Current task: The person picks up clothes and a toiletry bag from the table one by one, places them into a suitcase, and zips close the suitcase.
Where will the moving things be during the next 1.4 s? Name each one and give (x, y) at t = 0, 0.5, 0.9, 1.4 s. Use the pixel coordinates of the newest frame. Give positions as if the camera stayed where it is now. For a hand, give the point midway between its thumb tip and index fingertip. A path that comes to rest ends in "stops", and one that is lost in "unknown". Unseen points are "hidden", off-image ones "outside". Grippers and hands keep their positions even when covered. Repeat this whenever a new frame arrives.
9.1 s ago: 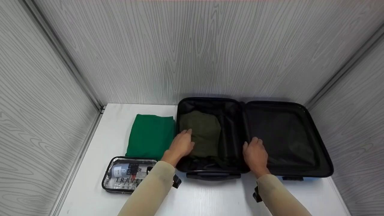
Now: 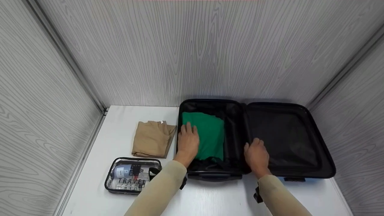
left hand: (191, 129) (194, 139) (194, 139) (191, 139)

